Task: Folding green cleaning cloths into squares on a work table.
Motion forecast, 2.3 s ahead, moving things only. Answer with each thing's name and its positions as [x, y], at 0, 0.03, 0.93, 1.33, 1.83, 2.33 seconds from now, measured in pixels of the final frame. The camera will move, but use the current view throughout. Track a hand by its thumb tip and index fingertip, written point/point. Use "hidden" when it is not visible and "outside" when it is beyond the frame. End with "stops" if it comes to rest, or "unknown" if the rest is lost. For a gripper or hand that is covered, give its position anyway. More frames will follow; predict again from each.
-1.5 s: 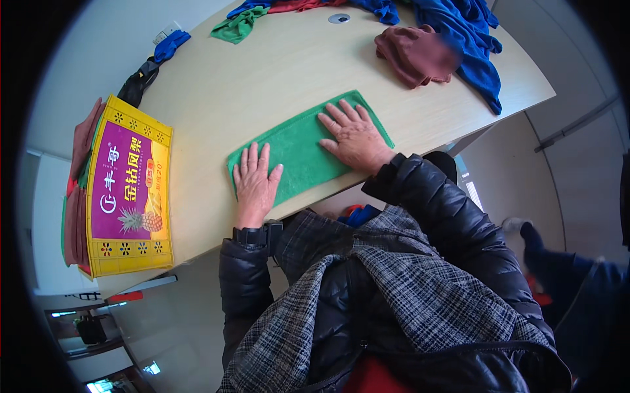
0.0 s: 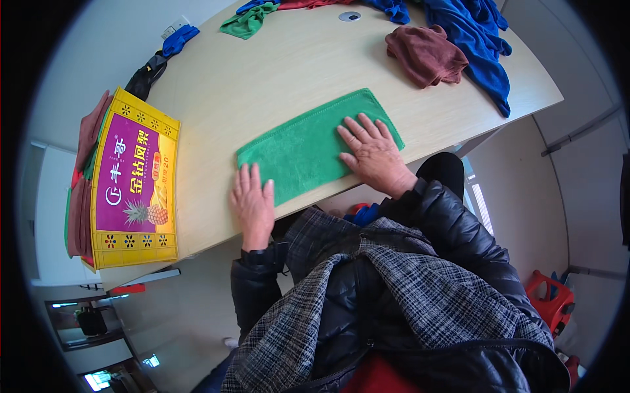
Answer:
green cleaning cloth: [315, 147] [315, 147] [311, 145] [294, 150] [320, 137] [321, 135]
left hand: [275, 184]/[258, 164] [266, 185]/[249, 167] [242, 170]/[246, 163] [232, 144]/[236, 134] [333, 124]/[320, 128] [320, 116]/[308, 121]

